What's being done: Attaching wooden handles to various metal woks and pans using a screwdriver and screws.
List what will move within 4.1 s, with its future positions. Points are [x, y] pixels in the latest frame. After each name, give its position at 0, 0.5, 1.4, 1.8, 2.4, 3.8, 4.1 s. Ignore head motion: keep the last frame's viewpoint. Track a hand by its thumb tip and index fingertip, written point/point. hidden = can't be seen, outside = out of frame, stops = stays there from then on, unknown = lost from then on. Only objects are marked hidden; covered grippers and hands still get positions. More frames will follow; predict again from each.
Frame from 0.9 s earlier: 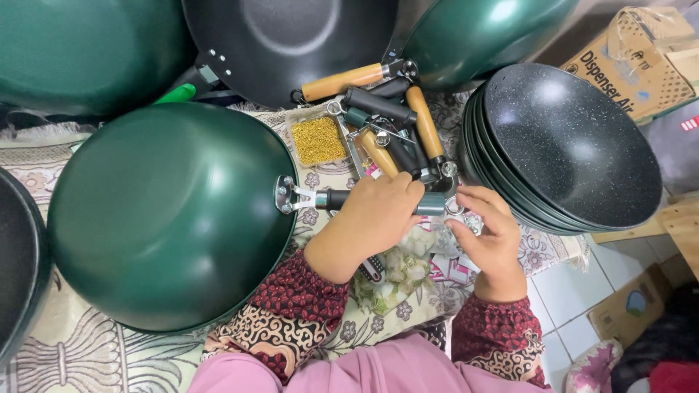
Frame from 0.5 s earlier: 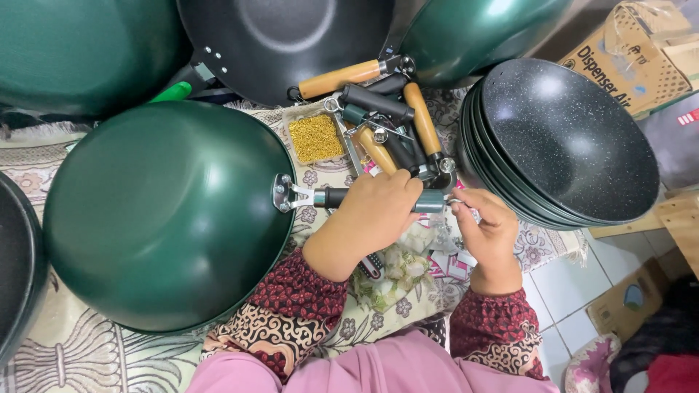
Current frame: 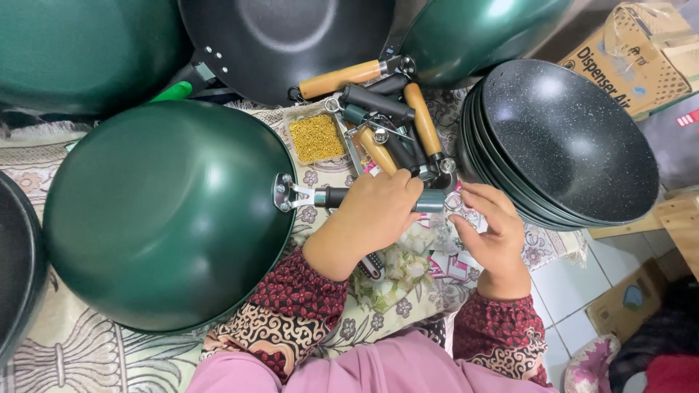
right hand: [448, 213]/[462, 191] [450, 196]/[453, 187] [452, 201]/[453, 193] [452, 198]/[455, 185] [451, 214]/[456, 201] [454, 211]/[448, 200] [450, 203]/[452, 189]

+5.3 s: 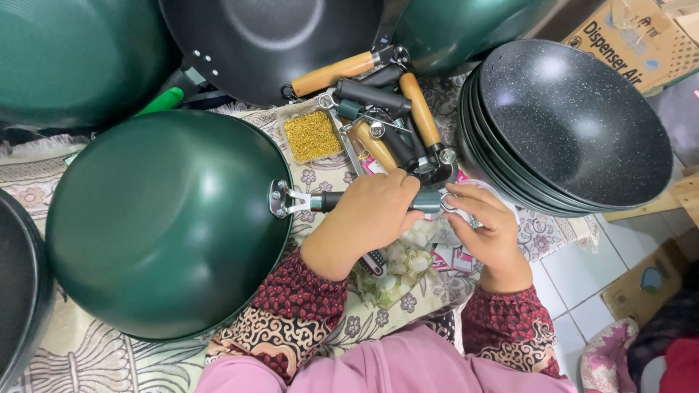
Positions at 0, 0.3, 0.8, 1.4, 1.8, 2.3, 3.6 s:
right hand: [443, 213]/[445, 201] [442, 212]/[444, 202] [449, 199]/[448, 188] [445, 213]/[445, 203] [445, 211]/[445, 203] [449, 199]/[445, 191] [447, 203]/[456, 185]

